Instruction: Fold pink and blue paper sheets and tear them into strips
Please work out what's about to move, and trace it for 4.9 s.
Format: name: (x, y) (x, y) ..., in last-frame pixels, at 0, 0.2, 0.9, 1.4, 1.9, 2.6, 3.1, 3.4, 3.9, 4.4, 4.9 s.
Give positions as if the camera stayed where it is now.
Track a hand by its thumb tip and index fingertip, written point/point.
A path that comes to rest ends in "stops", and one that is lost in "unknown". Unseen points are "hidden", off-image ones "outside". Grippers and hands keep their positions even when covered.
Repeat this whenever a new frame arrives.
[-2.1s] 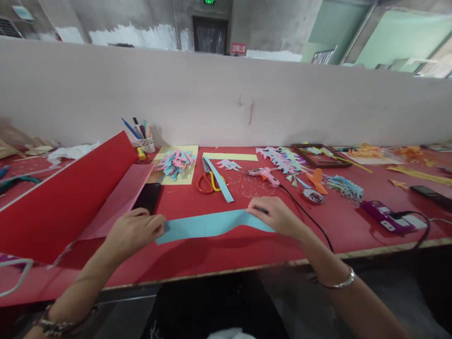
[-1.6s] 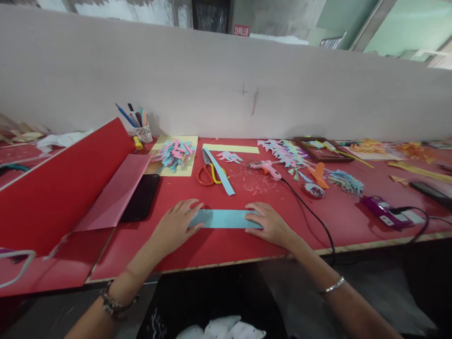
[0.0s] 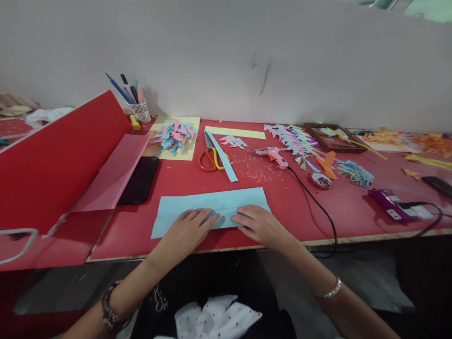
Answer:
wide light blue paper strip: (213, 207) (213, 207) (214, 208) (215, 208) (215, 208) (226, 201) (225, 202) (226, 200) (224, 200) (225, 201) (222, 207)
left hand: (202, 226)/(216, 220) (205, 226)/(208, 223) (201, 218)/(191, 219) (197, 215)/(190, 220) (181, 217)/(173, 225) (192, 218)/(185, 222) (184, 217)/(177, 225) (183, 214)/(185, 215) (208, 249)/(208, 224) (212, 254)/(212, 224) (214, 251)/(214, 221)
right hand: (237, 224)/(232, 221) (237, 221)/(234, 223) (227, 217)/(233, 216) (227, 214)/(232, 214) (227, 212)/(233, 216) (209, 220)/(212, 221) (210, 216)/(212, 218) (209, 217)/(213, 218) (210, 215)/(214, 217) (212, 215)/(216, 217) (249, 205)/(254, 214)

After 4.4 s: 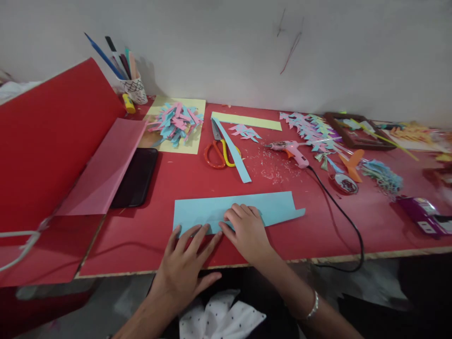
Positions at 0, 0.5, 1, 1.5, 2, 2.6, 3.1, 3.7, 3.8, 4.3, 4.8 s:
left hand: (222, 270)/(222, 233) (223, 265)/(224, 230) (223, 266)/(225, 231) (219, 264)/(224, 232) (214, 259)/(223, 231) (271, 271)/(268, 226) (270, 268)/(265, 226) (262, 270)/(261, 228) (255, 271)/(256, 228) (228, 267)/(234, 230) (225, 222)/(221, 221)
right hand: (221, 221)/(225, 223) (265, 213)/(269, 221) (265, 211)/(268, 219) (275, 215)/(278, 220) (283, 210)/(285, 218) (281, 210)/(285, 217) (284, 215)/(287, 215) (289, 210)/(295, 223) (290, 211)/(295, 223) (284, 214)/(277, 205) (239, 219)/(244, 222)

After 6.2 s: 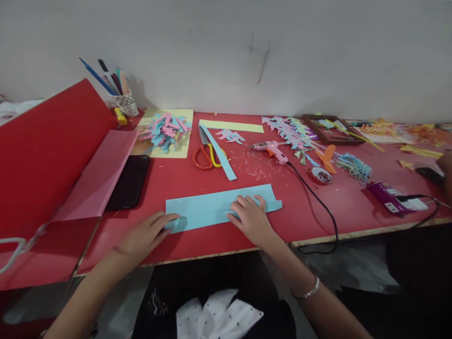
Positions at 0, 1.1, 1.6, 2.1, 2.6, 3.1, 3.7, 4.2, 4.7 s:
left hand: (168, 226)/(179, 219) (228, 256)/(224, 222) (229, 254)/(225, 222) (254, 252)/(250, 217) (252, 251)/(248, 216) (252, 255)/(249, 216) (253, 253)/(248, 217) (247, 216)/(240, 211) (224, 226)/(230, 225)
right hand: (228, 212)/(232, 214) (248, 213)/(252, 209) (260, 207)/(263, 206) (260, 203)/(261, 207) (261, 204)/(262, 208) (253, 211)/(262, 207) (265, 207)/(269, 205) (265, 207)/(269, 208) (261, 223)/(258, 221)

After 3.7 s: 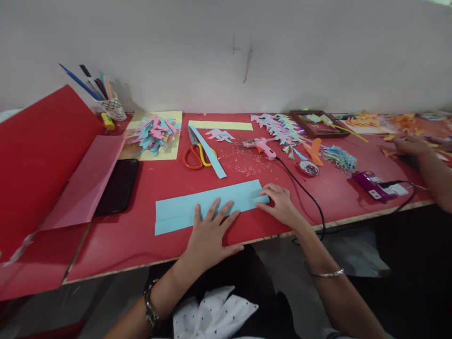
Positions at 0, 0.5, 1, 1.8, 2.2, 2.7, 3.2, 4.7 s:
wide light blue paper strip: (210, 202) (210, 203) (211, 204) (216, 205) (214, 201) (207, 212) (203, 213) (212, 205)
left hand: (244, 246)/(239, 212) (237, 211)/(231, 208) (215, 223)/(222, 222) (199, 211)/(210, 202) (199, 207)/(204, 202) (204, 199)/(193, 213) (183, 207)/(166, 222) (197, 211)/(197, 192)
right hand: (255, 202)/(259, 200) (255, 201)/(259, 203) (251, 217)/(249, 215) (235, 211)/(228, 202) (229, 203)/(228, 208) (221, 194)/(219, 201) (234, 192)/(234, 191) (225, 213)/(222, 191)

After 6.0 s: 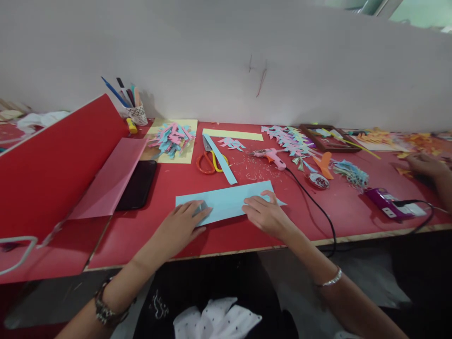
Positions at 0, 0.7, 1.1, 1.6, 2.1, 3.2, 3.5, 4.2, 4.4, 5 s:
left hand: (200, 225)/(209, 212) (198, 222)/(193, 229) (197, 223)/(190, 226) (190, 219)/(193, 219) (194, 236)/(202, 228) (220, 249)/(216, 223) (224, 253)/(223, 222) (233, 254)/(226, 224) (241, 252)/(235, 224) (247, 255)/(240, 220)
right hand: (247, 208)/(243, 213) (215, 223)/(219, 223) (213, 221)/(217, 218) (212, 221)/(217, 222) (211, 220)/(216, 219) (236, 212)/(243, 215) (244, 209)/(250, 214) (244, 209)/(250, 212) (243, 209)/(249, 213) (261, 203)/(266, 208)

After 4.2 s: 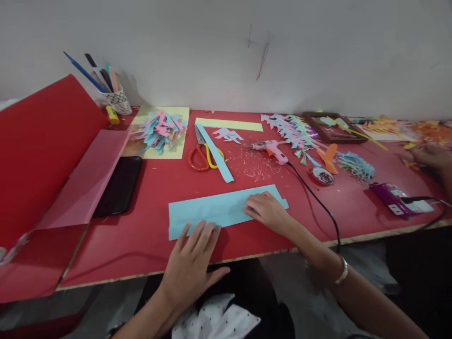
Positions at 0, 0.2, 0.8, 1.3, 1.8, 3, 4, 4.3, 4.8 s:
wide light blue paper strip: (226, 209) (226, 208) (225, 209) (225, 209) (225, 209) (225, 208) (227, 205) (227, 211) (224, 228)
left hand: (229, 263)/(221, 229) (238, 259)/(231, 227) (245, 262)/(237, 223) (244, 259)/(237, 222) (242, 257)/(235, 222) (239, 254)/(236, 222) (226, 223)/(227, 217) (226, 213)/(227, 215) (181, 205)/(178, 214)
right hand: (242, 210)/(248, 212) (241, 210)/(247, 213) (261, 203)/(266, 209) (267, 207)/(271, 208) (270, 203)/(273, 208) (261, 215)/(265, 205) (246, 223)/(243, 213) (241, 210)/(241, 214) (249, 204)/(252, 213)

